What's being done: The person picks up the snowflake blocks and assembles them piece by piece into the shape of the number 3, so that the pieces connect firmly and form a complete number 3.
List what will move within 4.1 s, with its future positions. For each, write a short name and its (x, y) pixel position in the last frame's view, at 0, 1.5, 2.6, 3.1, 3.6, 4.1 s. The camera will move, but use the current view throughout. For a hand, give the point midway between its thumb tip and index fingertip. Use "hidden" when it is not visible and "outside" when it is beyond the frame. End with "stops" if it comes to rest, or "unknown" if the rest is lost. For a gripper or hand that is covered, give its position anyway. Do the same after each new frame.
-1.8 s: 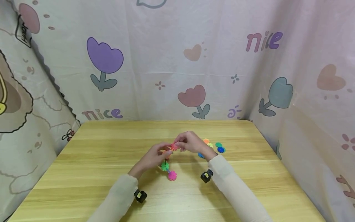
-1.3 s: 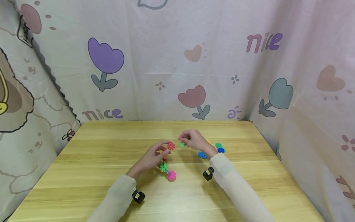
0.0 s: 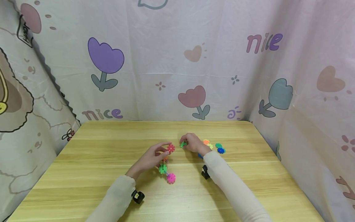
light green snowflake block: (183, 145) (180, 143) (176, 146) (175, 146) stops
right hand: (178, 147) (176, 145) (172, 148) (172, 149) stops

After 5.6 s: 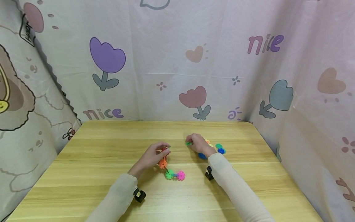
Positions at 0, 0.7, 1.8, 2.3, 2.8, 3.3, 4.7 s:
light green snowflake block: (189, 144) (188, 145) (180, 144) (176, 145) (175, 147) (175, 147) (170, 146)
right hand: (184, 146) (184, 148) (175, 143) (170, 145) (170, 146) (170, 147) (180, 139)

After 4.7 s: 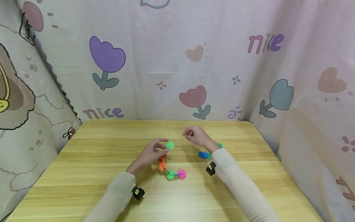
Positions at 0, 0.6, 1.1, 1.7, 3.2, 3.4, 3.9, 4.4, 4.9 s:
light blue snowflake block: (205, 156) (205, 156) (203, 154) (198, 148) (178, 145) stops
right hand: (181, 138) (195, 152) (200, 157) (193, 149) (173, 147) stops

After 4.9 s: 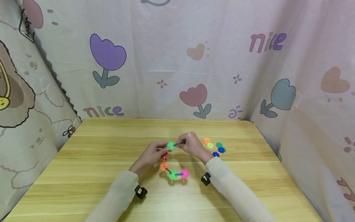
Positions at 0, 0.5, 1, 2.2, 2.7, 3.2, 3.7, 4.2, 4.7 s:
light blue snowflake block: (201, 153) (201, 153) (201, 153) (201, 152) (199, 151) (193, 148) (186, 146) (183, 146) (181, 143)
right hand: (173, 147) (173, 146) (184, 143) (197, 155) (195, 153) (188, 148) (180, 145) (178, 145) (176, 142)

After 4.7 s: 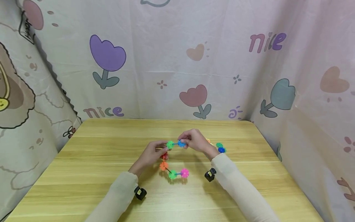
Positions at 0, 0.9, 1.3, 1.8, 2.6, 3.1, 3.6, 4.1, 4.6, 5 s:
multicolored snowflake block chain: (164, 166) (164, 168) (162, 166) (154, 158) (150, 159) stops
light green snowflake block: (170, 144) (170, 147) (169, 145) (168, 144) (170, 150) (171, 153) (172, 156) (172, 157) stops
light blue snowflake block: (176, 144) (175, 146) (174, 145) (173, 147) (174, 156) (174, 159) (174, 161) (173, 162) stops
light blue snowflake block: (181, 144) (180, 145) (180, 145) (178, 150) (177, 160) (176, 165) (175, 167) (174, 168) stops
purple snowflake block: hidden hidden hidden hidden (194, 139) (192, 141) (185, 145) (179, 147) (176, 150) (175, 154)
left hand: (165, 147) (164, 149) (163, 147) (163, 145) (165, 152) (166, 156) (166, 157) (166, 158) stops
right hand: (176, 142) (174, 143) (174, 144) (175, 144) (189, 141) (186, 144) (178, 145) (174, 147) (172, 151) (171, 155)

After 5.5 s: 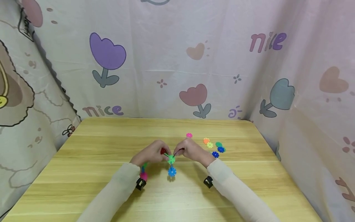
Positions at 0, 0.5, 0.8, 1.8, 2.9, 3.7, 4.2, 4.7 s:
pink snowflake block: (189, 135) (189, 135) (189, 136) (189, 139) (184, 144) (178, 149) (176, 152) (174, 146)
right hand: (171, 155) (170, 154) (181, 141) (185, 141) (178, 143) (171, 148) (169, 152) (178, 140)

